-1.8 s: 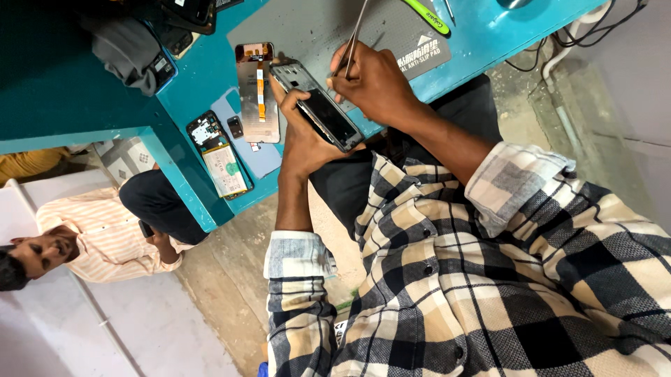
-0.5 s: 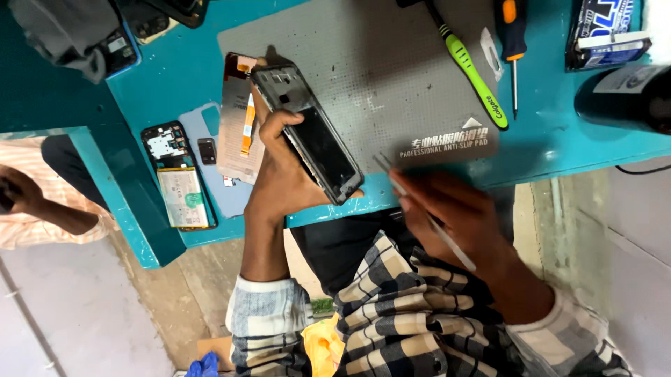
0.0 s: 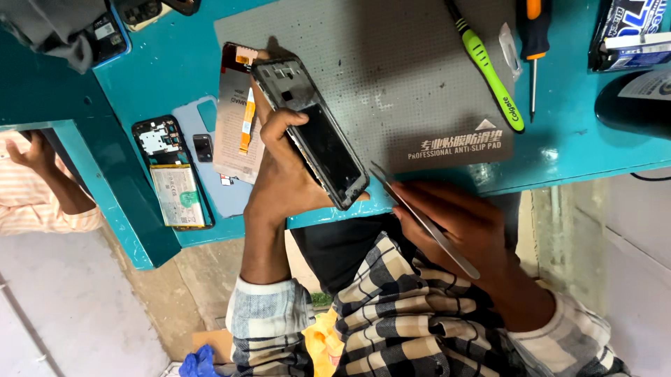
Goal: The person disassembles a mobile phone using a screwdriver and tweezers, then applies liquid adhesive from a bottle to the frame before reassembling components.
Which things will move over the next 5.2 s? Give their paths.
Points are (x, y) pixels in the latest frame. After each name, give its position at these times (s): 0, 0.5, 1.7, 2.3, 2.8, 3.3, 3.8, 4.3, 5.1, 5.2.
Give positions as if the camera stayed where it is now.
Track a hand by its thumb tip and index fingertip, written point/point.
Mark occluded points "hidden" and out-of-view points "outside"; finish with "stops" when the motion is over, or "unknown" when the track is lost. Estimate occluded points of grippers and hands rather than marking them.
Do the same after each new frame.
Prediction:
metal tweezers: (424, 220) (419, 221) (410, 210) (410, 217) (403, 199) (405, 195) (405, 195) (409, 180) (439, 181) (442, 178)
left hand: (367, 193)/(293, 117) (369, 195)/(293, 117) (369, 192)/(298, 109) (372, 187)/(296, 113) (373, 182)/(296, 109) (375, 180)/(292, 110) (374, 189)/(295, 107) (371, 180)/(290, 104) stops
right hand: (396, 214)/(398, 183) (392, 212)/(393, 185) (380, 194)/(385, 173) (380, 195)/(380, 171) (374, 182)/(377, 160) (376, 181)/(378, 157) (377, 180)/(377, 156) (379, 170)/(384, 141) (408, 179)/(412, 145) (411, 173)/(419, 142)

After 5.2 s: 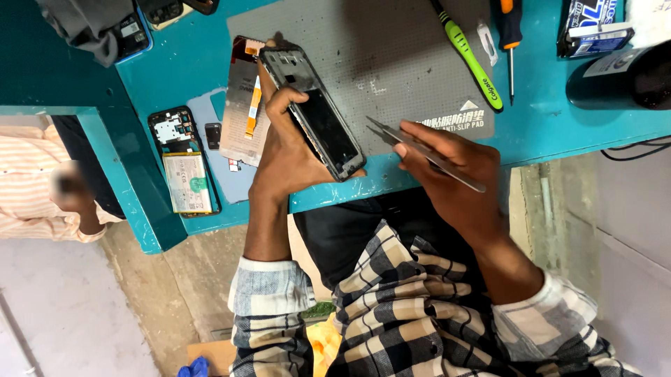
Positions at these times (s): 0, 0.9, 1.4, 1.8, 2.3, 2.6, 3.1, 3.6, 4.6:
metal tweezers: (425, 154) (398, 166) (397, 168) (394, 165) (394, 162) (395, 162) (396, 165) (384, 151) (378, 142)
left hand: (364, 171)/(297, 96) (366, 171)/(296, 96) (364, 172)/(296, 98) (365, 173)/(296, 98) (367, 173)/(296, 99) (367, 173)/(297, 97) (368, 174)/(300, 98) (364, 156)/(302, 96) (364, 156)/(300, 98)
right hand: (398, 151)/(404, 125) (376, 161)/(379, 138) (376, 162)/(377, 142) (375, 161)/(376, 140) (373, 157)/(375, 136) (376, 157)/(377, 136) (377, 159)/(376, 138) (363, 147)/(365, 121) (360, 137)/(359, 113)

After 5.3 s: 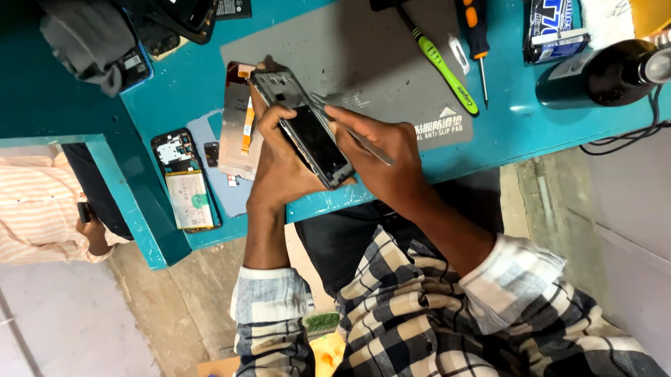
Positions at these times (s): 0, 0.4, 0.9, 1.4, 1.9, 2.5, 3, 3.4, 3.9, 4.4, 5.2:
gray phone frame: (303, 129) (304, 129) (303, 130) (305, 132) (306, 132) (305, 132) (306, 132) (306, 133) (300, 127) (283, 166) (312, 221)
metal tweezers: (351, 130) (382, 170) (382, 180) (395, 196) (400, 203) (399, 211) (399, 210) (397, 208) (359, 118) stops
green toothbrush: (437, 60) (437, 60) (437, 60) (437, 60) (437, 60) (437, 60) (437, 60) (437, 60) (437, 60) (429, 62) (373, 180)
left hand: (353, 178)/(287, 117) (359, 176)/(288, 110) (357, 180)/(286, 110) (356, 184)/(287, 115) (354, 182)/(287, 115) (357, 182)/(288, 112) (357, 183)/(289, 113) (357, 185)/(291, 113) (351, 182)/(277, 109) (351, 226)/(247, 145) (360, 297)/(271, 201)
right hand: (342, 139)/(339, 115) (365, 170)/(360, 148) (364, 175)/(361, 153) (374, 191)/(370, 168) (380, 194)/(374, 171) (381, 206)/(379, 180) (382, 203)/(381, 182) (381, 202)/(377, 179) (401, 108)/(377, 62) (417, 63)/(427, 44) (383, 177)/(372, 165)

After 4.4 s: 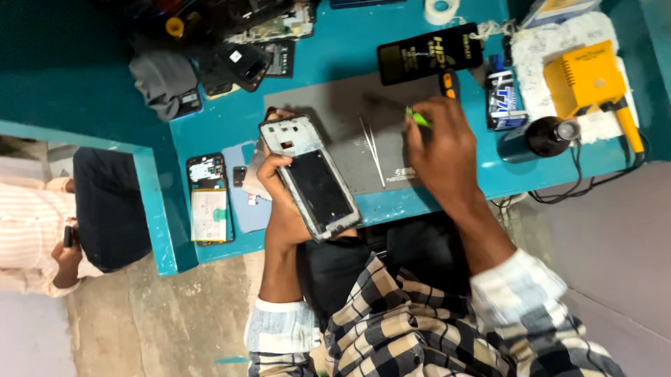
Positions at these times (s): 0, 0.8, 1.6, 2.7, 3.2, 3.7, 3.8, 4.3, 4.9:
gray phone frame: (309, 179) (332, 216) (319, 222) (335, 231) (339, 235) (318, 226) (329, 227) (331, 243) (338, 248)
green toothbrush: (418, 118) (379, 192) (375, 229) (364, 195) (358, 169) (398, 235) (393, 201) (372, 168) (441, 106)
left hand: (355, 234)/(287, 159) (363, 284)/(305, 196) (366, 279)/(293, 211) (370, 291)/(312, 218) (373, 300)/(318, 214) (359, 286)/(292, 212) (365, 288)/(306, 212) (363, 312)/(305, 219) (333, 240)/(312, 193)
right hand: (409, 120)/(416, 109) (383, 195)/(376, 185) (379, 232)/(375, 218) (366, 200)/(361, 183) (361, 173)/(359, 160) (402, 230)/(396, 230) (401, 212)/(397, 208) (378, 172)/(374, 162) (514, 147)/(625, 132)

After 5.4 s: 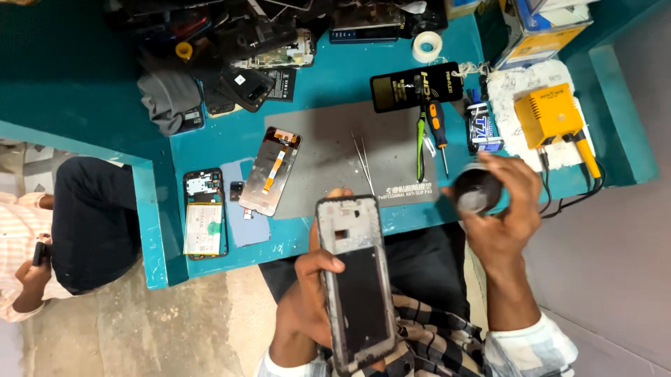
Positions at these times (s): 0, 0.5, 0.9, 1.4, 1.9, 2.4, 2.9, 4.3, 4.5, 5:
gray phone frame: (355, 281) (367, 290) (367, 288) (366, 289) (363, 291) (362, 289) (363, 285) (356, 266) (355, 265) (351, 261)
dark bottle with needle tip: (477, 191) (444, 156) (447, 152) (446, 153) (450, 165) (449, 171) (452, 180) (447, 195) (447, 197) (448, 201)
left hand: (369, 359)/(335, 259) (375, 347)/(347, 274) (375, 348)/(347, 273) (376, 353)/(344, 271) (376, 359)/(343, 270) (376, 362)/(341, 270) (379, 354)/(344, 264) (372, 325)/(337, 247) (372, 324)/(336, 244) (366, 325)/(332, 241)
right hand: (447, 187)/(494, 170) (431, 165)/(431, 149) (444, 159)/(429, 149) (443, 159)/(427, 154) (450, 172)/(430, 166) (450, 185)/(429, 175) (449, 191)/(430, 184) (432, 206)/(421, 201) (435, 208)/(420, 203) (435, 214)/(424, 208)

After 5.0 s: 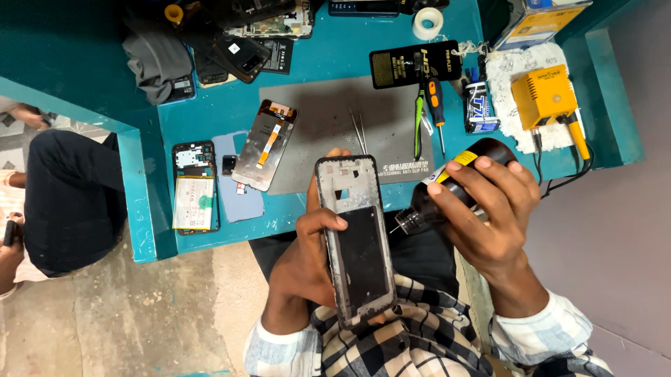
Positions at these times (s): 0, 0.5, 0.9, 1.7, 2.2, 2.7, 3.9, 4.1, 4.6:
gray phone frame: (355, 240) (351, 233) (344, 223) (339, 218) (328, 212) (322, 206) (321, 172) stops
metal tweezers: (360, 136) (360, 136) (360, 136) (360, 136) (360, 136) (360, 136) (360, 136) (360, 136) (373, 128)
dark bottle with needle tip: (457, 183) (455, 188) (453, 191) (450, 197) (447, 203) (444, 207) (491, 140) stops
left hand: (367, 305)/(339, 218) (366, 289)/(335, 211) (365, 280)/(329, 206) (370, 288)/(320, 200) (367, 281)/(308, 193) (362, 275)/(300, 189) (348, 221)/(315, 152) (349, 221)/(319, 153) (344, 219)/(315, 152)
right hand: (440, 197)/(433, 189) (438, 200)/(426, 194) (440, 205)/(427, 199) (428, 208)/(421, 207) (426, 215)/(419, 213) (421, 219)/(415, 219) (459, 156)/(521, 130) (440, 174)/(462, 165) (373, 152)/(381, 146)

